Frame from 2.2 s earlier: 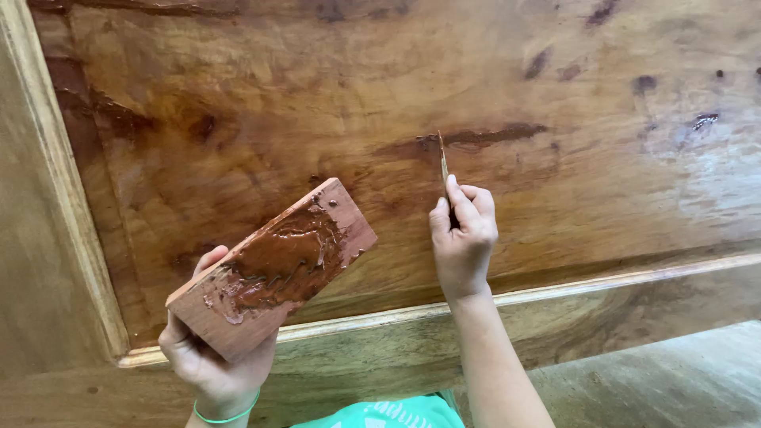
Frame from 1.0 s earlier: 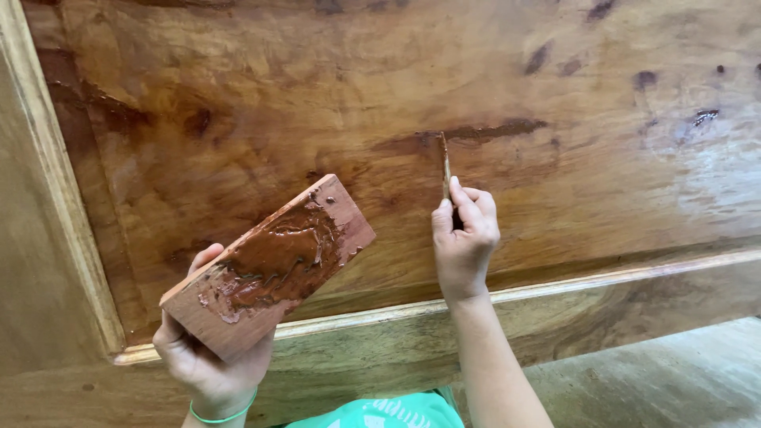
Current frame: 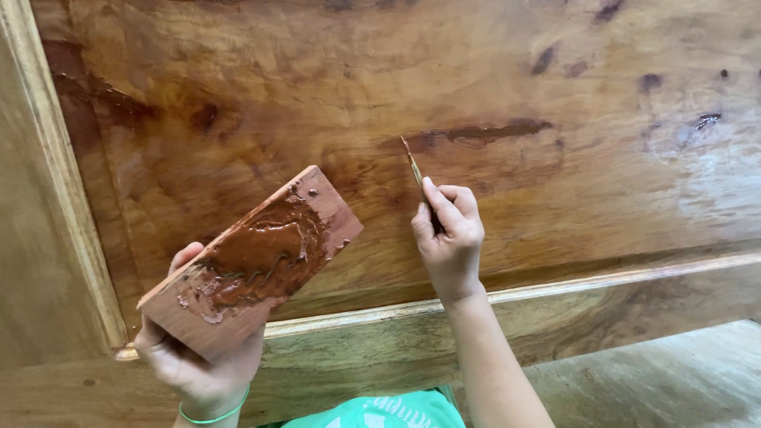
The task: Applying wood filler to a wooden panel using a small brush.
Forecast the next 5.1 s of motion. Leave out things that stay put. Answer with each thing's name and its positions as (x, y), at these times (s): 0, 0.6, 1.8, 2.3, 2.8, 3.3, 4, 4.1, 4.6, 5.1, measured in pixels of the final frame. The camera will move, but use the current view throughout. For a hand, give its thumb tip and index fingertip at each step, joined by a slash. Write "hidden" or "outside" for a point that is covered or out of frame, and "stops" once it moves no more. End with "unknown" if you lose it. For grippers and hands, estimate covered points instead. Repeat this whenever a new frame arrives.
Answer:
small thin applicator brush: (417, 174) (399, 178) (411, 174) (414, 171) (409, 176) (413, 174) (413, 175) (411, 176) (404, 177) (445, 172)
left hand: (156, 306)/(198, 242) (154, 304)/(195, 241) (148, 311)/(188, 246) (142, 319)/(183, 246) (146, 317)/(185, 250) (141, 320)/(186, 249) (144, 311)/(182, 246) (143, 309)/(182, 243) (151, 304)/(185, 241) (167, 296)/(208, 235)
right hand: (421, 204)/(424, 181) (408, 208)/(407, 185) (414, 202)/(416, 179) (421, 203)/(422, 177) (416, 206)/(417, 183) (417, 203)/(419, 179) (416, 205)/(419, 182) (411, 208)/(415, 182) (411, 207)/(409, 182) (440, 204)/(450, 179)

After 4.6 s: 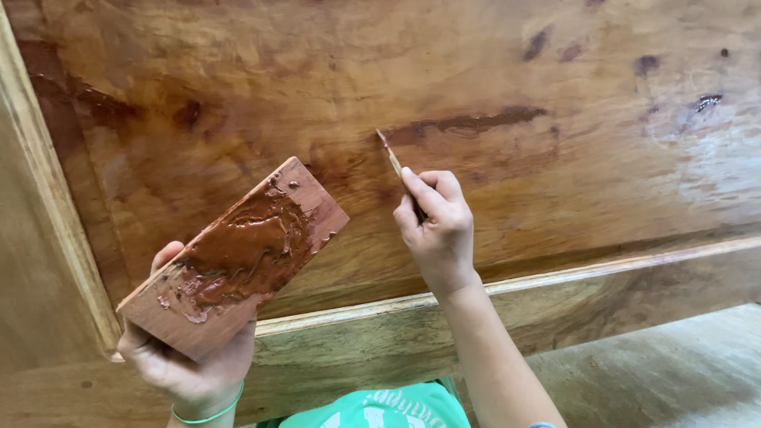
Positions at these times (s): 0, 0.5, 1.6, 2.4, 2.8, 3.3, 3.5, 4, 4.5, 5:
wooden block with brown filler: (234, 258) (250, 255) (260, 251) (272, 251) (279, 252) (284, 251) (283, 252) (282, 253) (286, 252) (289, 252)
small thin applicator brush: (397, 166) (441, 159) (440, 160) (403, 240) (379, 249) (367, 251) (365, 258) (446, 198) (457, 162) (442, 164)
left hand: (144, 306)/(175, 242) (158, 298)/(196, 235) (163, 295)/(204, 230) (180, 280)/(222, 226) (193, 275)/(233, 227) (200, 270)/(238, 227) (198, 274)/(238, 224) (199, 272)/(237, 225) (201, 273)/(240, 226) (203, 271)/(246, 224)
right hand: (406, 198)/(403, 171) (437, 193)/(446, 167) (435, 192)/(444, 166) (422, 267)/(414, 238) (407, 276)/(393, 250) (397, 281)/(382, 255) (395, 286)/(380, 262) (453, 232)/(453, 207) (457, 198)/(465, 171) (437, 203)/(444, 174)

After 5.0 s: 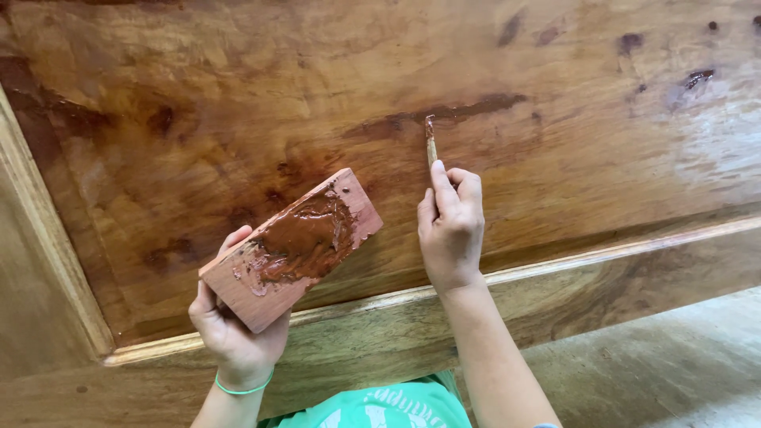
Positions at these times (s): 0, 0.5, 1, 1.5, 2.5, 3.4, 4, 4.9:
wooden block with brown filler: (291, 250) (289, 251) (291, 251) (288, 253) (281, 250) (300, 255) (304, 255) (308, 257)
small thin applicator brush: (432, 153) (440, 152) (427, 156) (419, 161) (406, 199) (414, 260) (412, 267) (479, 192)
left hand: (213, 271)/(250, 226) (211, 270)/(248, 227) (212, 272)/(248, 228) (208, 273)/(247, 229) (200, 271)/(239, 228) (220, 272)/(260, 228) (223, 269)/(265, 226) (235, 275)/(272, 230)
right hand: (432, 192)/(435, 162) (439, 187)/(444, 159) (428, 192)/(431, 165) (421, 196)/(423, 168) (417, 237)/(415, 204) (430, 287)/(421, 257) (427, 295)/(417, 267) (484, 217)/(485, 192)

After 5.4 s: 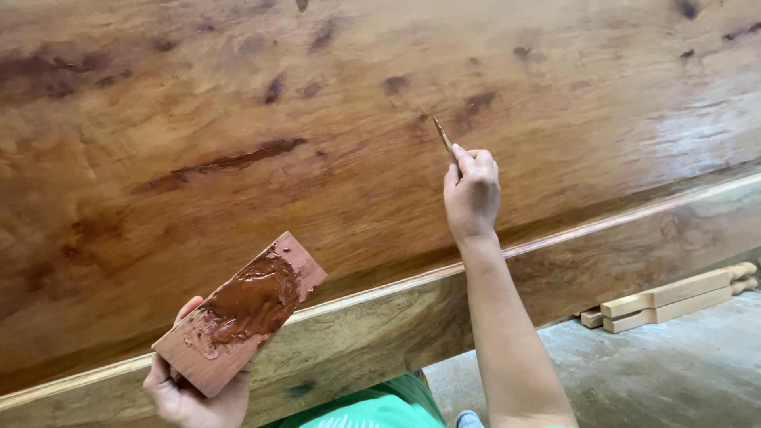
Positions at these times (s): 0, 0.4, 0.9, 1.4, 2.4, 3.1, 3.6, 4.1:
wooden block with brown filler: (241, 313) (248, 312) (250, 310) (250, 310) (255, 295) (259, 311) stops
small thin applicator brush: (448, 143) (436, 147) (446, 144) (412, 166) (326, 307) (446, 168) (445, 166) (452, 165)
left hand: (166, 346)/(197, 295) (176, 343)/(206, 295) (177, 343)/(208, 296) (180, 342)/(211, 294) (182, 322)/(213, 280) (191, 338)/(220, 294) stops
right hand: (455, 167)/(455, 147) (448, 168)/(442, 151) (455, 165)/(452, 152) (421, 188)/(415, 170) (355, 321)/(332, 306) (457, 194)/(455, 173) (460, 191)/(453, 171) (462, 188)/(460, 168)

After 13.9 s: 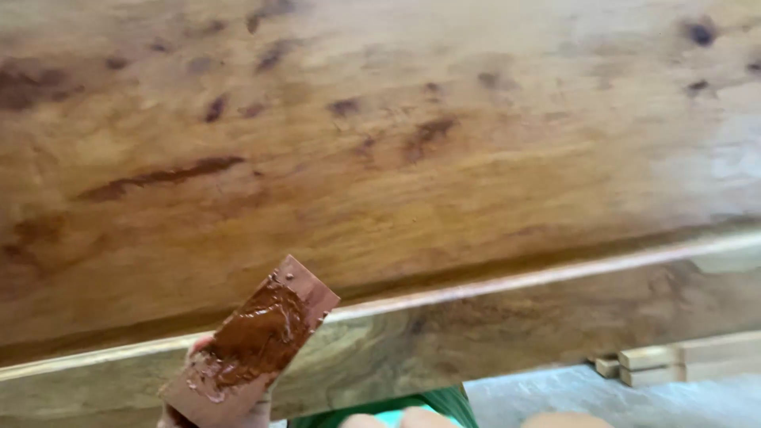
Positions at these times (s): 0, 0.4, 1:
wooden block with brown filler: hidden (279, 395) (402, 362)
small thin applicator brush: hidden (404, 424) (488, 340)
right hand: (301, 409)/(312, 396) outside (522, 368)/(509, 353)

